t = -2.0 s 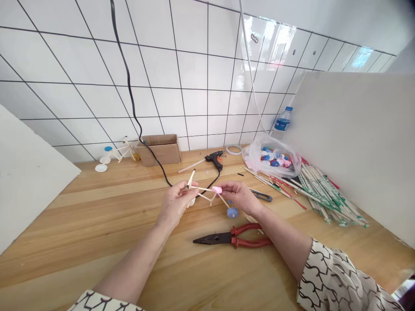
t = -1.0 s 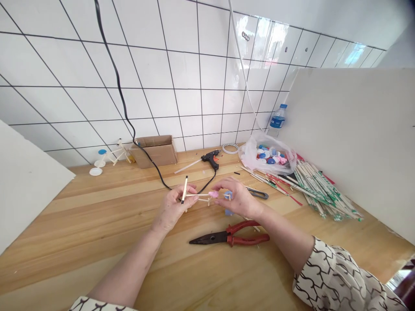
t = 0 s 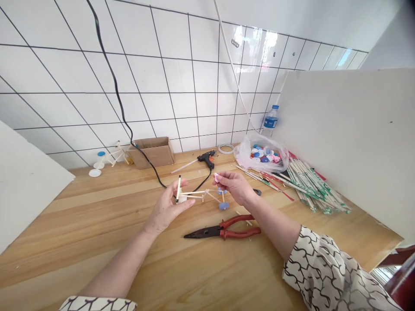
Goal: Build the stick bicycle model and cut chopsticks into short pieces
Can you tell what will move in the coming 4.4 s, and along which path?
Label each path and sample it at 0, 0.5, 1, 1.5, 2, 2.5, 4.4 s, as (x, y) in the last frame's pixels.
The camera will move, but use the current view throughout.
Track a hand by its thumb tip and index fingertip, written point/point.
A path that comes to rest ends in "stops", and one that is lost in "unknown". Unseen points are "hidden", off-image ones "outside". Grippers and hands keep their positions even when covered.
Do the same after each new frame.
small pink clay piece: (217, 177) (216, 181) (219, 199) (223, 206) (222, 208) (222, 212) hidden
right hand: (215, 175)/(214, 180) (214, 179)/(218, 187) (219, 199)/(214, 199) (224, 208)/(217, 208) (225, 209)/(223, 213) (223, 215)/(219, 212) (270, 150)/(272, 148)

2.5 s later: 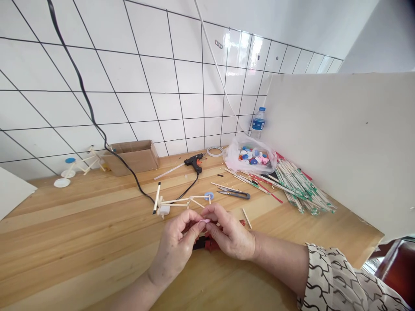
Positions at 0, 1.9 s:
left hand: (206, 221)/(205, 228) (212, 236)/(217, 221)
right hand: (206, 225)/(202, 222) (259, 151)/(261, 150)

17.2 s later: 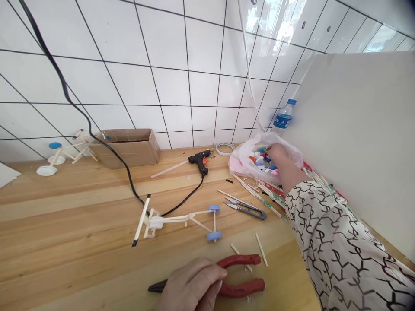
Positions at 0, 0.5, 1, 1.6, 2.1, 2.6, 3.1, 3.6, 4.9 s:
clear packet of green clay: hidden (266, 148) (268, 157) (220, 298) (223, 307) outside (215, 309) outside (216, 290)
left hand: (219, 277)/(230, 273) (215, 279)/(228, 276) (220, 294)/(233, 288) (197, 284)/(206, 284) (208, 307)/(211, 303) outside outside outside (205, 302)/(218, 276)
right hand: (265, 148)/(266, 147) (267, 149)/(269, 148) (270, 153)/(268, 157) (225, 283)/(231, 279) (225, 279)/(232, 283) outside outside outside (217, 307)/(216, 295)

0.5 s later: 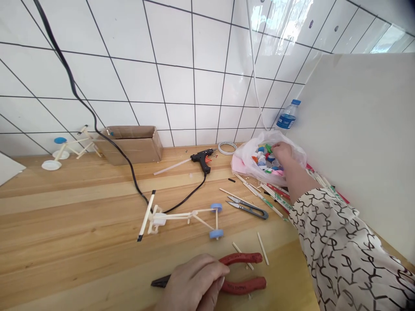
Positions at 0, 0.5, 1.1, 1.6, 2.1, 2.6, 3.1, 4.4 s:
clear packet of green clay: (268, 149) (271, 158) (224, 295) (227, 303) outside (219, 305) (231, 309) (219, 287)
left hand: (218, 277)/(231, 273) (224, 291)/(236, 285) (202, 280)/(210, 281) (212, 303)/(215, 299) outside outside outside (209, 298)/(221, 273)
right hand: (270, 149)/(271, 148) (273, 153)/(272, 157) (230, 281)/(235, 277) (229, 277)/(235, 280) outside outside outside (221, 304)/(219, 292)

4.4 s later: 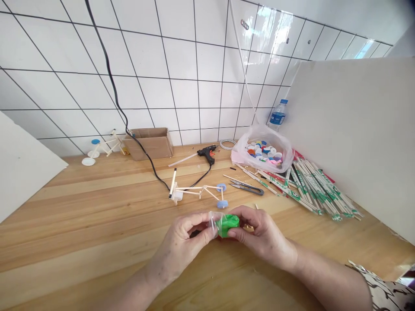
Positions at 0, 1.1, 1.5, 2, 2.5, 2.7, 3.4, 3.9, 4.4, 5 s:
clear packet of green clay: (226, 225) (228, 229) (225, 231) (224, 225) (224, 227) (226, 229) (225, 235) (225, 228) (224, 234) (223, 236)
left hand: (219, 230)/(226, 218) (224, 232)/(231, 227) (222, 234)/(220, 247) (218, 231)/(219, 238) (220, 235)/(227, 235) (221, 234)/(226, 236) (223, 237)/(234, 241) (222, 229)/(224, 228) (223, 236)/(226, 242) (223, 237)/(228, 242)
right hand: (227, 233)/(226, 228) (230, 228)/(228, 234) (229, 233)/(233, 233) (227, 234)/(229, 235) (233, 234)/(231, 241) (234, 235)/(231, 241) (230, 242)/(229, 249) (231, 225)/(227, 218) (231, 236)/(226, 234) (229, 236)/(225, 233)

